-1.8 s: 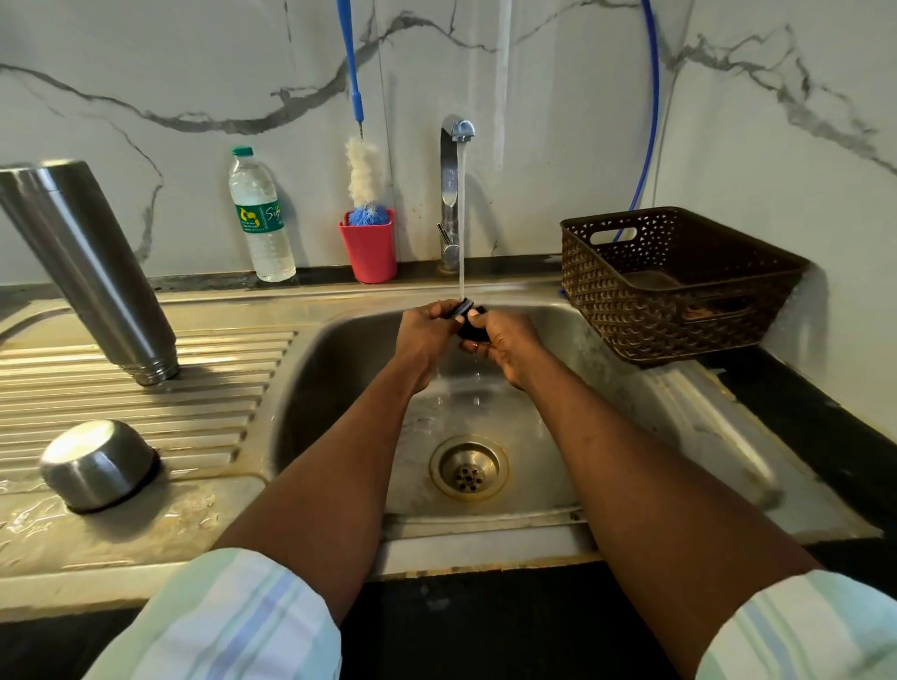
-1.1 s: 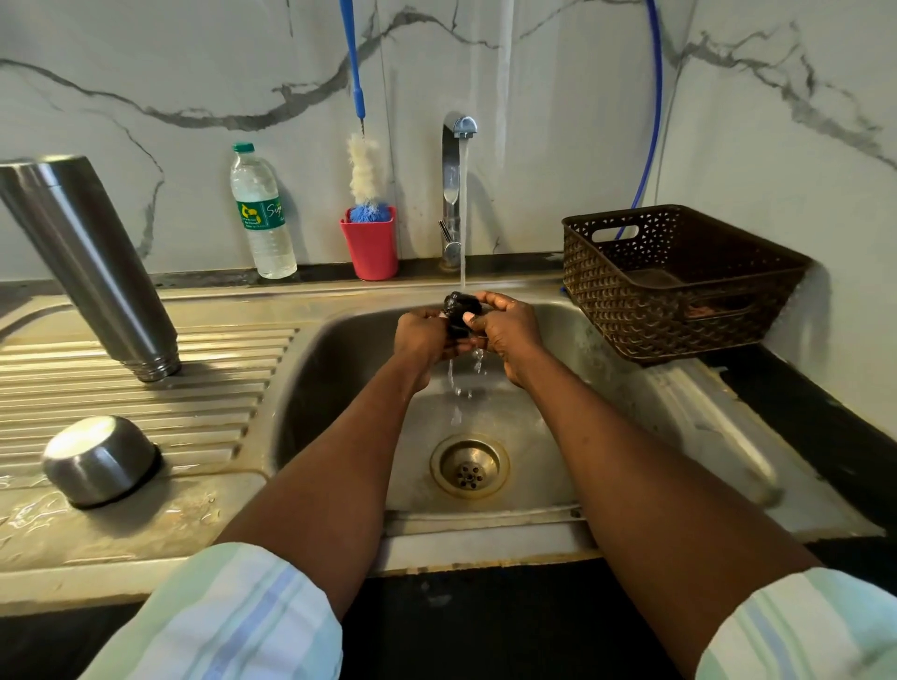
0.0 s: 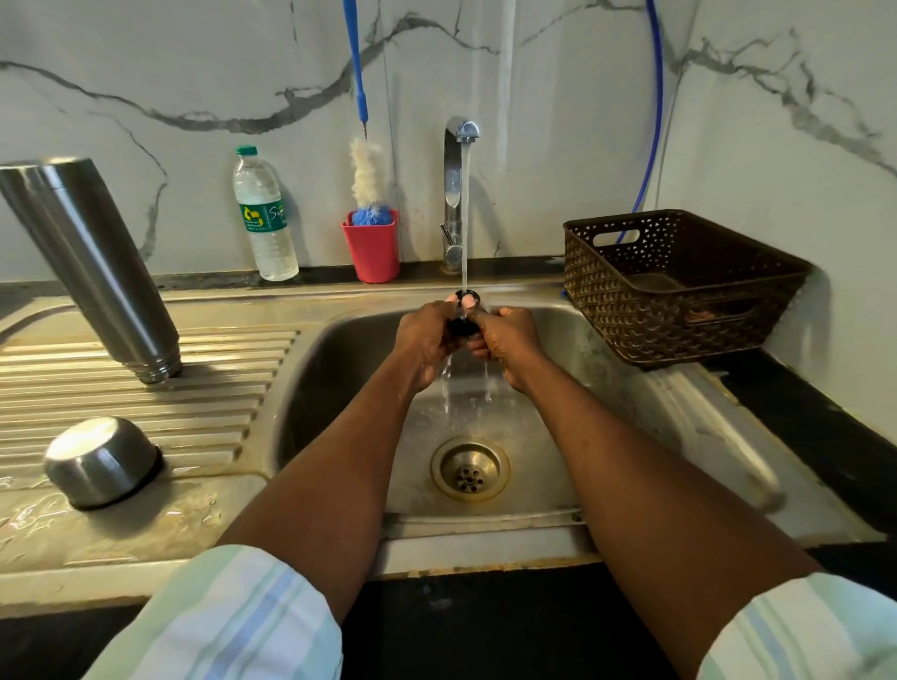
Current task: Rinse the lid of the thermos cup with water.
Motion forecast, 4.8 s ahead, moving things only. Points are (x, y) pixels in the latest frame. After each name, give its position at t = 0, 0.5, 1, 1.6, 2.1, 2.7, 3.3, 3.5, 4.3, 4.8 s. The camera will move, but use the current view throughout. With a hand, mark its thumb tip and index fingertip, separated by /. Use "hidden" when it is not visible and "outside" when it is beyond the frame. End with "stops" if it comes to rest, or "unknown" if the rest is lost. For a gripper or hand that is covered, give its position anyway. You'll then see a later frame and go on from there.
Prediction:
black thermos stopper lid: (464, 314) (465, 309) (478, 310) (467, 328) (470, 323) (470, 323) (472, 346) (473, 331) (478, 323) (469, 314)
left hand: (457, 305)/(464, 309) (439, 320)/(459, 326) (443, 328)/(461, 327) (424, 256)/(443, 259) (451, 225)/(468, 244) (441, 358)/(428, 336) (439, 369)/(427, 340) (436, 364)/(427, 345) (436, 360)/(427, 341) (428, 351)/(417, 326)
right hand: (463, 300)/(470, 320) (455, 330)/(480, 310) (462, 325)/(475, 300) (455, 314)/(463, 324) (451, 324)/(469, 318) (456, 342)/(473, 314) (452, 351)/(470, 344) (457, 337)/(489, 308) (467, 324)/(486, 300) (462, 317)/(474, 290)

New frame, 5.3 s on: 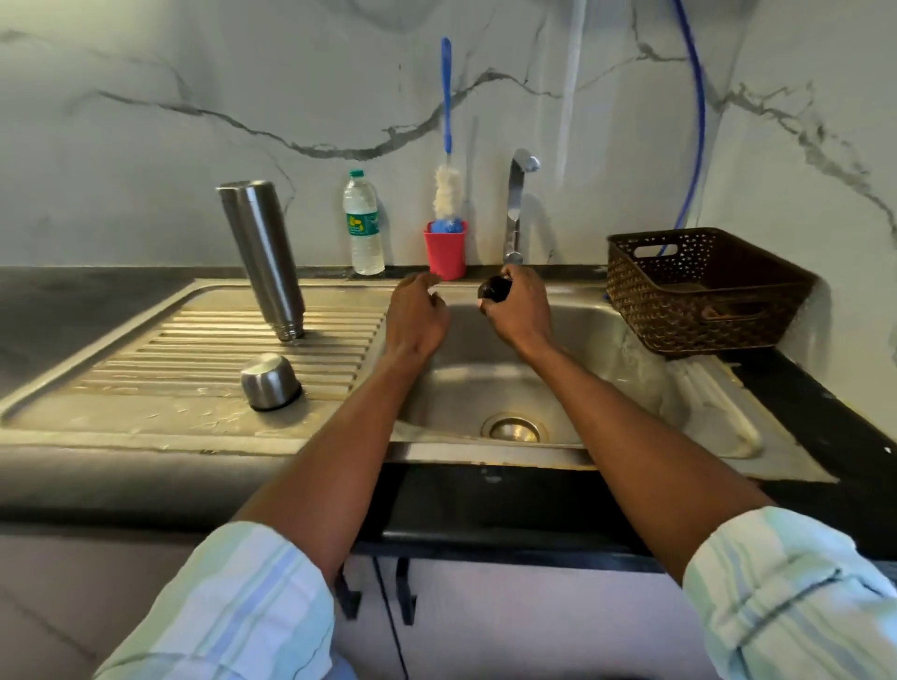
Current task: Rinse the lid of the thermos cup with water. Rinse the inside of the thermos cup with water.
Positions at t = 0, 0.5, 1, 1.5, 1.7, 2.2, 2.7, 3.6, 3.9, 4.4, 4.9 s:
black thermos stopper lid: (495, 289) (318, 318) (314, 343) stops
steel thermos flask: (264, 259) (264, 259) (264, 259) (270, 256) (279, 253) (445, 251) (548, 312) (528, 332) (526, 337) (512, 339) (512, 338)
left hand: (431, 299)/(436, 278) (204, 348)/(211, 317) (201, 342)/(206, 318) (304, 265)/(252, 249) (306, 253)/(262, 245) (448, 227)/(444, 249) (497, 261)/(498, 264) (490, 249)/(499, 248) (508, 279)/(517, 297) (525, 322)/(521, 300) (523, 327)/(503, 301)
right hand: (479, 302)/(499, 279) (301, 339)/(316, 311) (299, 364)/(315, 305) (359, 326)/(373, 297) (361, 324)/(373, 299) (457, 261)/(474, 253) (521, 289)/(546, 273) (506, 308)/(529, 292) (505, 293)/(528, 290) (523, 286)/(530, 280) (523, 301)/(520, 301)

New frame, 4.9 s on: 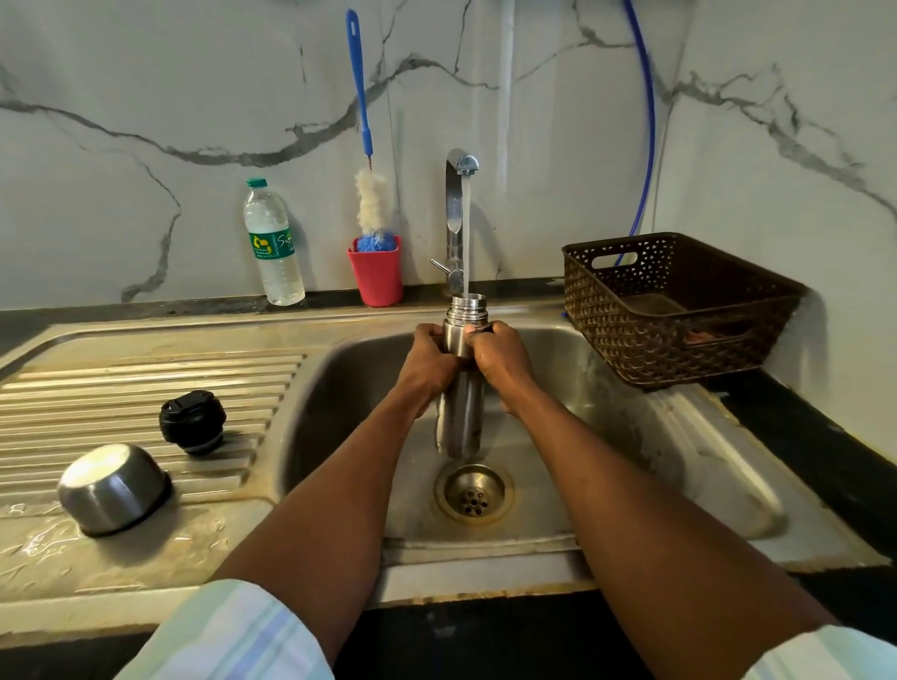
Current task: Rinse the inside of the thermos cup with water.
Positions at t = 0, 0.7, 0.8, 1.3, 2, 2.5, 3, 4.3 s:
steel thermos flask: (462, 376) (466, 376) (466, 377) (464, 382) (470, 380) (473, 376) (449, 368) (476, 352)
left hand: (474, 362)/(449, 331) (467, 355)/(448, 321) (467, 357)/(448, 323) (476, 348)/(447, 321) (482, 360)/(480, 321) (467, 339)/(446, 315) (425, 333)/(403, 341) (491, 382)/(472, 352)
right hand: (471, 331)/(469, 330) (457, 328)/(475, 328) (458, 329)/(475, 329) (484, 337)/(468, 345) (455, 343)/(471, 338) (472, 306)/(459, 340) (479, 328)/(481, 377) (470, 312)/(504, 292)

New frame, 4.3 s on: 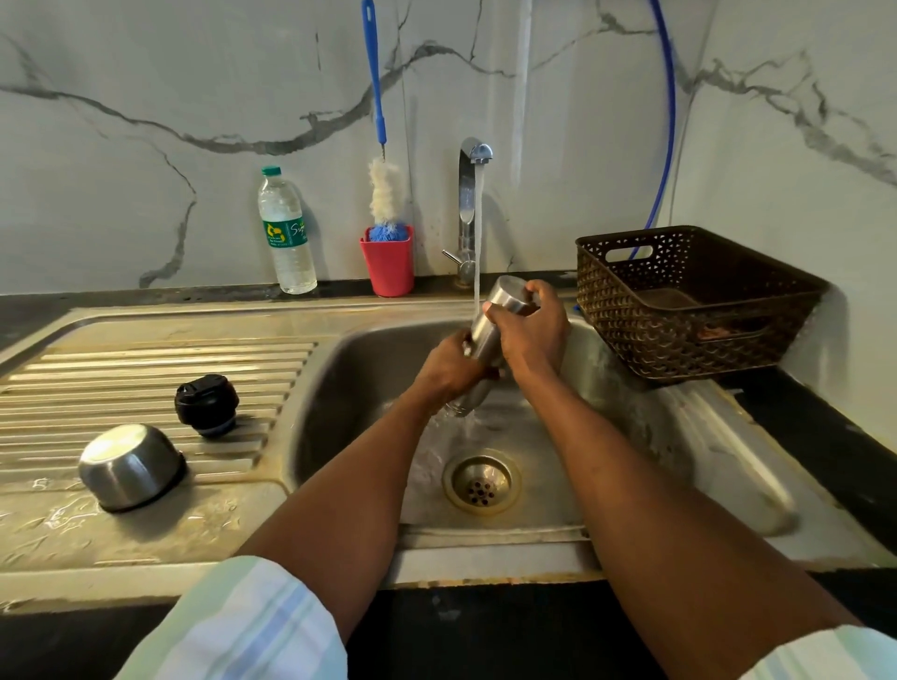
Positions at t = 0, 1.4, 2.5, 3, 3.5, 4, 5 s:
steel thermos flask: (486, 344) (478, 356) (455, 330) (438, 328) (484, 329) (490, 349) (481, 362)
left hand: (500, 374)/(482, 344) (480, 356)/(474, 342) (474, 327)/(444, 322) (436, 306)/(427, 329) (453, 327)/(456, 371) (505, 364)/(479, 331) (486, 356)/(459, 329)
right hand: (481, 303)/(516, 284) (459, 332)/(481, 318) (508, 309)/(495, 338) (492, 309)/(503, 320) (500, 297)/(524, 296) (478, 297)/(497, 284) (460, 328)/(475, 322)

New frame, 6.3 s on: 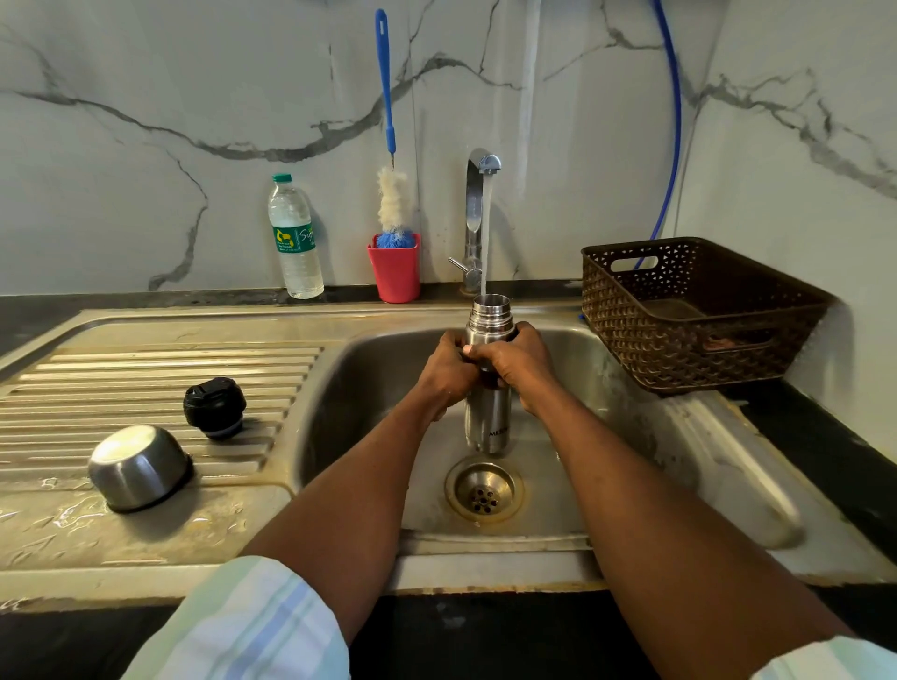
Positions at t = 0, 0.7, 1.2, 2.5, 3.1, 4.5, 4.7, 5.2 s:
steel thermos flask: (489, 374) (493, 381) (493, 346) (490, 351) (492, 368) (485, 387) (486, 376) (501, 366)
left hand: (488, 377)/(473, 343) (452, 229)/(482, 253) (433, 332)/(443, 323) (481, 395)/(454, 326) (469, 387)/(441, 324) (473, 391)/(469, 350) (479, 391)/(460, 340) (474, 423)/(450, 388)
right hand: (461, 351)/(493, 332) (467, 352)/(491, 335) (471, 319)/(506, 305) (459, 319)/(493, 305) (463, 325)/(495, 314) (458, 337)/(486, 326) (457, 332)/(487, 322) (525, 311)/(547, 337)

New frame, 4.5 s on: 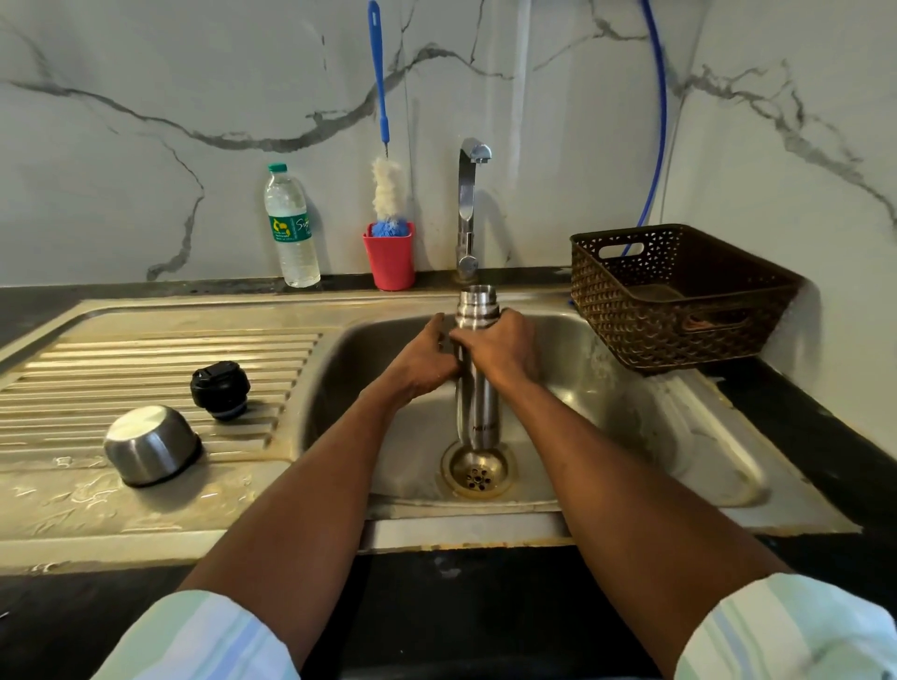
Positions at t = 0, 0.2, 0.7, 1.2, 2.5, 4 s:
steel thermos flask: (478, 369) (479, 359) (493, 348) (442, 346) (472, 324) (495, 321)
left hand: (467, 372)/(462, 333) (472, 372)/(454, 325) (468, 403)/(445, 371) (435, 320)/(394, 309) (444, 357)/(410, 308) (443, 363)/(418, 317)
right hand: (452, 321)/(479, 310) (451, 316)/(480, 307) (515, 296)/(537, 321) (481, 357)/(493, 366) (447, 345)/(477, 320) (463, 332)/(500, 315)

